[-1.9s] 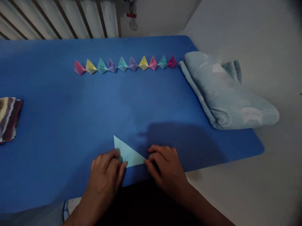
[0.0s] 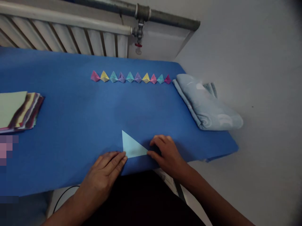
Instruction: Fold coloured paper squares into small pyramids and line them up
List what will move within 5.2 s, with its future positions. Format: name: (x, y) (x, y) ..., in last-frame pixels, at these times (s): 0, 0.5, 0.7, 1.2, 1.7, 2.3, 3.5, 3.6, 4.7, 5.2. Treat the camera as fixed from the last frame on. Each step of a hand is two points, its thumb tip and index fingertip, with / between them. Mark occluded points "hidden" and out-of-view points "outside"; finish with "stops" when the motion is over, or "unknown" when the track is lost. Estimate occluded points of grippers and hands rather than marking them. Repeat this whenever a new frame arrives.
light blue folded paper: (132, 148) (133, 149) (133, 149) (128, 152) (122, 169) (115, 180) (112, 220) (112, 220) (114, 181) (112, 173)
left hand: (114, 168)/(128, 158) (123, 167)/(129, 159) (123, 167)/(128, 159) (120, 170)/(125, 163) (115, 172)/(112, 155) (113, 183)/(116, 178) (106, 200)/(116, 197) (106, 201)/(116, 198) (121, 186)/(116, 159) (118, 175)/(118, 157)
right hand: (151, 151)/(151, 147) (150, 154)/(140, 142) (141, 148)/(140, 133) (138, 157)/(133, 145) (131, 173)/(133, 156) (125, 187)/(130, 169) (110, 220)/(108, 200) (111, 220)/(109, 201) (127, 188)/(111, 184) (123, 180)/(106, 168)

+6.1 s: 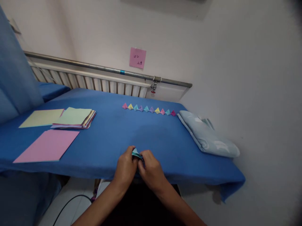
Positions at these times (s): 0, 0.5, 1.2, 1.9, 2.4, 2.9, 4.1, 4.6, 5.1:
light blue folded paper: (136, 155) (139, 157) (140, 161) (142, 160) (141, 167) (144, 171) (137, 180) (140, 182) (143, 184)
left hand: (134, 154)/(136, 147) (132, 157)/(137, 148) (132, 156)/(139, 150) (136, 158)/(138, 153) (140, 155)/(141, 158) (139, 164)/(141, 158) (135, 159)/(135, 157) (134, 161)/(134, 159) (135, 166)/(135, 162)
right hand: (142, 160)/(138, 158) (143, 158)/(139, 152) (143, 157)/(140, 156) (148, 156)/(142, 153) (147, 162)/(140, 156) (147, 166)/(144, 160) (147, 167)/(140, 164) (146, 165)/(139, 164) (141, 168)/(139, 169)

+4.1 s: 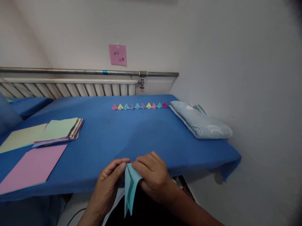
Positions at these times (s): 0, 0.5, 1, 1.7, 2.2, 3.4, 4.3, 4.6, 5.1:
light blue folded paper: (131, 186) (135, 187) (138, 188) (133, 178) (132, 171) (133, 170) (131, 179) (133, 184) (134, 184)
left hand: (126, 163)/(127, 161) (126, 166)/(127, 163) (128, 170)/(129, 166) (127, 164)/(127, 165) (126, 161)/(123, 168) (133, 169)/(135, 174) (132, 178)/(131, 186) (134, 177)/(130, 188) (135, 174)/(131, 186)
right hand: (141, 170)/(133, 167) (138, 168)/(132, 168) (134, 172)/(134, 172) (138, 161)/(140, 175) (134, 171)/(132, 174) (132, 174)/(133, 183) (134, 174)/(131, 174) (134, 172)/(132, 174) (134, 170)/(133, 170)

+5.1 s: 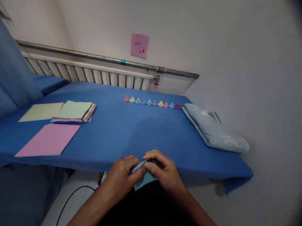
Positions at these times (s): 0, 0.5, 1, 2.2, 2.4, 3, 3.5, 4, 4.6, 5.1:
light blue folded paper: (143, 175) (145, 172) (144, 171) (143, 170) (143, 169) (138, 165) (139, 165) (141, 168) (138, 170) (139, 175)
left hand: (145, 166)/(139, 176) (141, 168)/(140, 163) (137, 167)/(137, 162) (135, 161)/(132, 161) (135, 161)/(131, 159) (126, 159)/(125, 163) (129, 166)/(130, 161) (130, 170)/(134, 166) (130, 167)/(134, 165) (131, 166)/(133, 167)
right hand: (145, 162)/(144, 162) (150, 157)/(150, 161) (152, 157)/(151, 160) (146, 156)/(146, 159) (146, 155)/(147, 160) (145, 169)/(144, 152) (145, 166)/(142, 164) (145, 172)/(145, 163) (144, 168)/(142, 164) (144, 165)/(141, 167)

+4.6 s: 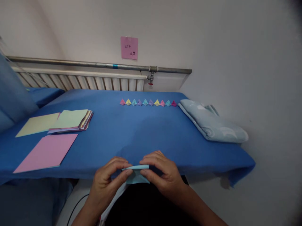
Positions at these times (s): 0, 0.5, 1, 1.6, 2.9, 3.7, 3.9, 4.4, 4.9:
light blue folded paper: (137, 173) (138, 178) (137, 179) (119, 166) (123, 155) (133, 162) (137, 163) (138, 175) (136, 172)
left hand: (129, 170)/(132, 168) (130, 170)/(132, 170) (134, 169)/(135, 168) (114, 153)/(116, 154) (117, 149)/(121, 148) (126, 160)/(125, 163) (132, 167)/(133, 168) (132, 170)/(133, 171) (130, 171)/(131, 170)
right hand: (142, 170)/(140, 167) (142, 167)/(140, 170) (140, 167)/(139, 171) (133, 172)/(128, 167) (124, 163)/(123, 166) (141, 161)/(140, 147) (140, 164)/(136, 155) (140, 163)/(138, 166) (141, 162)/(140, 168)

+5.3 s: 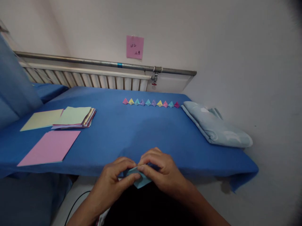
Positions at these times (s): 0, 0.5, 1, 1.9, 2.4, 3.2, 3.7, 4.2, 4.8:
light blue folded paper: (141, 177) (137, 168) (137, 171) (133, 168) (135, 168) (135, 162) (136, 162) (136, 164) (132, 169)
left hand: (139, 175)/(140, 173) (130, 164)/(129, 167) (127, 168)/(129, 167) (128, 169)/(127, 167) (128, 166)/(129, 165) (126, 162)/(123, 159) (128, 161)/(125, 162) (128, 162)/(126, 163) (123, 158)/(118, 162)
right hand: (140, 165)/(140, 172) (141, 166)/(139, 165) (143, 169)/(140, 174) (140, 168)/(139, 172) (141, 167)/(140, 172) (141, 161)/(140, 165) (140, 162)/(140, 168) (139, 162)/(139, 167) (140, 167)/(141, 170)

